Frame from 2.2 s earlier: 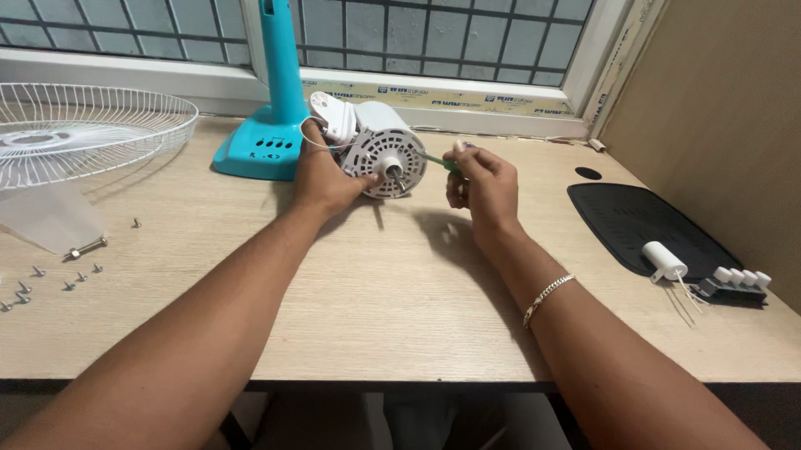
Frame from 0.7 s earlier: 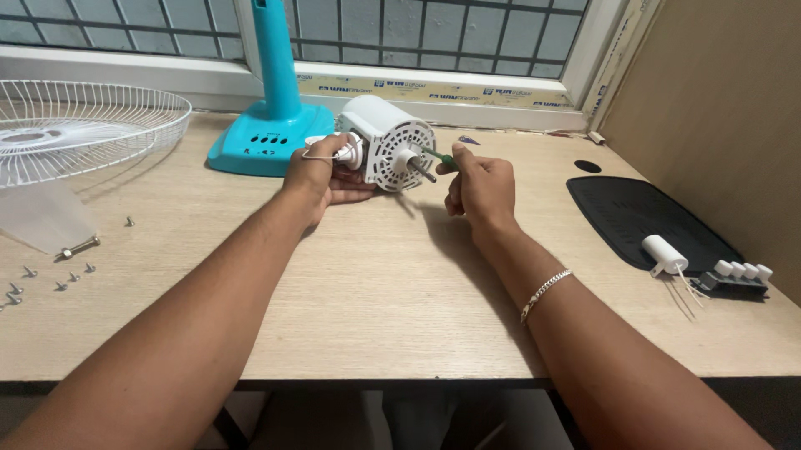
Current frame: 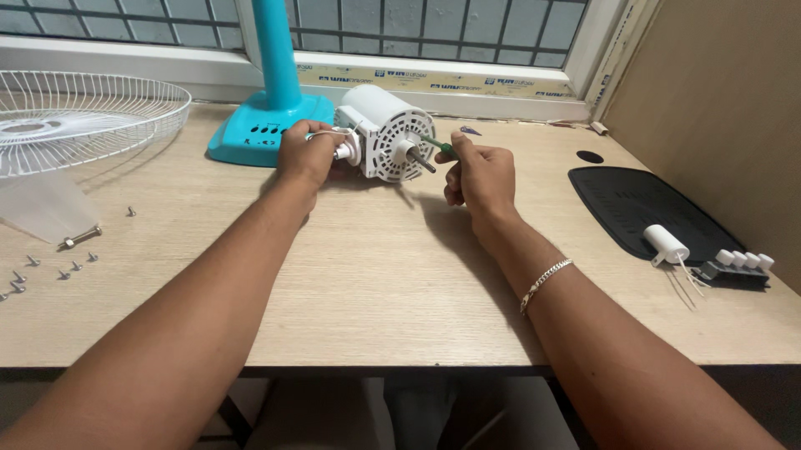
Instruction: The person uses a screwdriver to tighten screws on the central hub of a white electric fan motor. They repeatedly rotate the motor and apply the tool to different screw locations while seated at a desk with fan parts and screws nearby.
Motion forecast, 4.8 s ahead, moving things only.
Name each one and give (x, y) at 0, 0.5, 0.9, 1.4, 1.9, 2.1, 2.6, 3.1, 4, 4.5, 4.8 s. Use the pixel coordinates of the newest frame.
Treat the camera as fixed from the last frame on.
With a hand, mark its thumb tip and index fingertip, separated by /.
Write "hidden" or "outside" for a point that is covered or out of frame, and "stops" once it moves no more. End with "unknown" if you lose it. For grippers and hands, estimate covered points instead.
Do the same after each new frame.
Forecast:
left hand: (341, 134)/(337, 132) (359, 126)/(333, 127) (361, 128)/(330, 128) (368, 133)/(333, 111) (375, 140)/(331, 112) (387, 145)/(324, 115) (398, 167)/(336, 120) (392, 166)/(347, 129) (393, 164)/(339, 120) stops
right hand: (457, 132)/(438, 163) (445, 136)/(429, 166) (447, 135)/(434, 167) (444, 136)/(441, 177) (439, 136)/(437, 164) (436, 134)/(440, 159) (433, 133)/(438, 158) (429, 139)/(434, 149) (427, 144)/(438, 145) (424, 147)/(433, 143) (424, 151)/(429, 142)

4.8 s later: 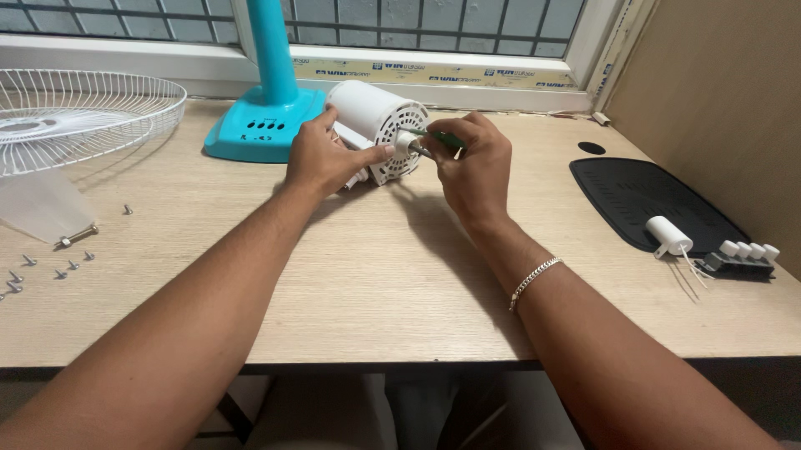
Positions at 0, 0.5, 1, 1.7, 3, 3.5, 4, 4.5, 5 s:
white electric fan motor: (378, 130) (379, 131) (378, 130) (381, 130) (380, 138) (382, 139) (386, 140) (390, 143) (391, 147)
green-handled screwdriver: (441, 138) (441, 141) (441, 139) (455, 136) (432, 160) (442, 168) (445, 163) (448, 153) (455, 144)
left hand: (391, 155)/(337, 112) (392, 155)/(350, 116) (390, 155)/(340, 113) (391, 158)/(340, 117) (384, 156)/(347, 84) (389, 153)/(350, 85) (390, 155)/(353, 88) (396, 157)/(356, 92) (399, 157)/(363, 97)
right hand: (424, 141)/(429, 131) (429, 132)/(438, 145) (428, 136)/(431, 130) (445, 129)/(445, 129) (404, 153)/(415, 192) (413, 188)/(417, 191) (418, 185)/(423, 186) (450, 124)/(435, 168) (444, 125)/(443, 170)

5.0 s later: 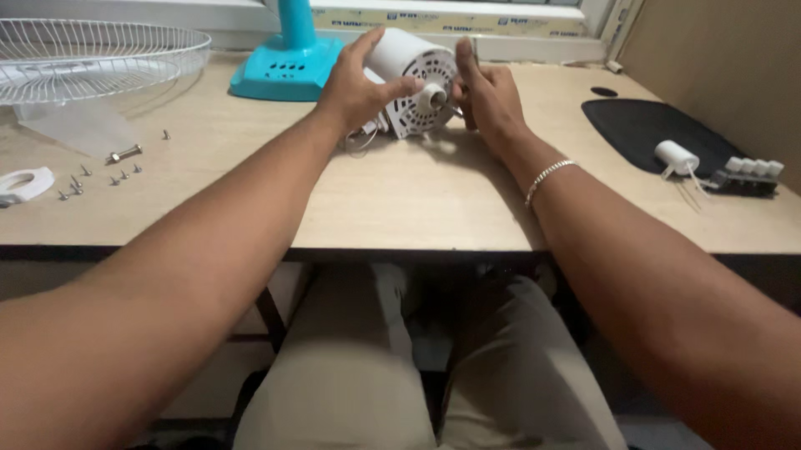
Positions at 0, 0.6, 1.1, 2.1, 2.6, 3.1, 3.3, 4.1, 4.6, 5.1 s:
white electric fan motor: (411, 81) (407, 84) (413, 91) (414, 103) (409, 101) (407, 89) (407, 87) (410, 72) stops
green-handled screwdriver: (477, 72) (471, 62) (494, 67) (516, 91) (488, 95) (480, 86) (486, 81) stops
left hand: (420, 89)/(382, 30) (415, 92)/(372, 32) (420, 100)/(372, 36) (417, 132)/(373, 54) (414, 130)/(371, 52) (414, 120)/(367, 38) (414, 119)/(368, 34) (414, 102)/(369, 19) (414, 104)/(370, 20) (410, 108)/(362, 20)
right hand: (466, 50)/(463, 103) (454, 52)/(465, 53) (481, 57)/(495, 53) (503, 78)/(498, 92) (464, 82)/(471, 91) (451, 85)/(462, 88) (454, 77)/(467, 83) (459, 85)/(463, 72) (459, 68)/(482, 62) (461, 70)/(483, 75)

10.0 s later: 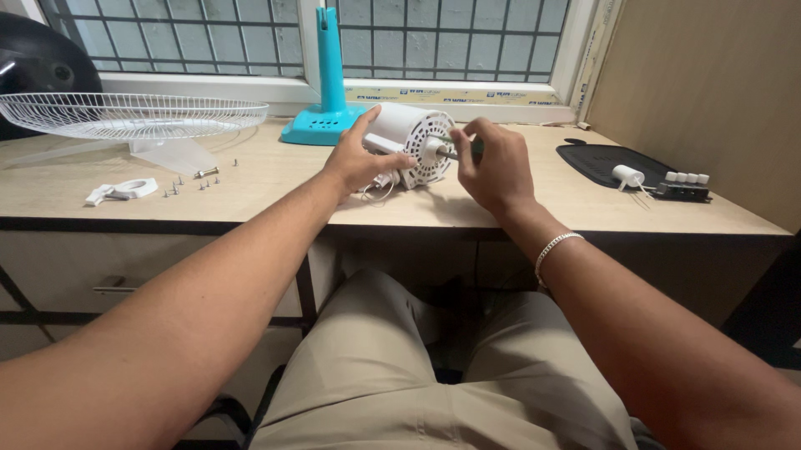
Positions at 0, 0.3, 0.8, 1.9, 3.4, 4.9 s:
white electric fan motor: (411, 144) (410, 144) (410, 144) (413, 144) (431, 153) (429, 153)
green-handled screwdriver: (468, 144) (467, 143) (467, 141) (469, 131) (498, 156) (482, 155)
left hand: (412, 167)/(380, 108) (412, 166)/(380, 108) (412, 167)/(379, 108) (412, 167)/(382, 109) (430, 176)/(400, 115) (428, 176)/(398, 118)
right hand: (449, 133)/(457, 141) (453, 137)/(462, 142) (452, 142)/(458, 141) (455, 134)/(464, 128) (495, 143)/(495, 149) (466, 143)/(480, 129)

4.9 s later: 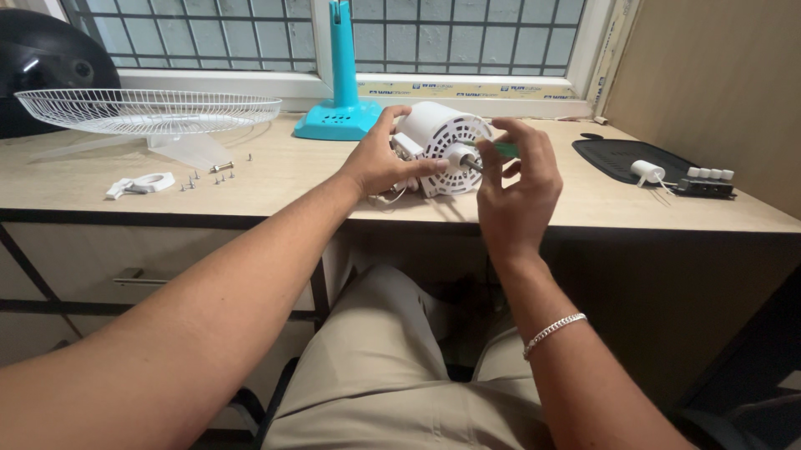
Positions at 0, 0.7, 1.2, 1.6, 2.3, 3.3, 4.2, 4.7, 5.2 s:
green-handled screwdriver: (497, 149) (496, 152) (493, 143) (491, 137) (490, 137) (540, 118) (482, 122) (482, 124) (514, 117)
left hand: (440, 170)/(410, 112) (442, 171)/(408, 110) (441, 170)/(408, 111) (441, 171)/(408, 111) (440, 172)/(407, 110) (443, 172)/(410, 111) (443, 174)/(410, 112) (442, 172)/(411, 112) (438, 166)/(413, 133)
right hand: (480, 137)/(495, 122) (475, 150)/(502, 104) (490, 150)/(503, 111) (494, 141)/(506, 96) (479, 140)/(487, 112) (513, 101)/(524, 101) (458, 148)/(467, 141) (456, 140)/(468, 142) (483, 116)/(483, 123)

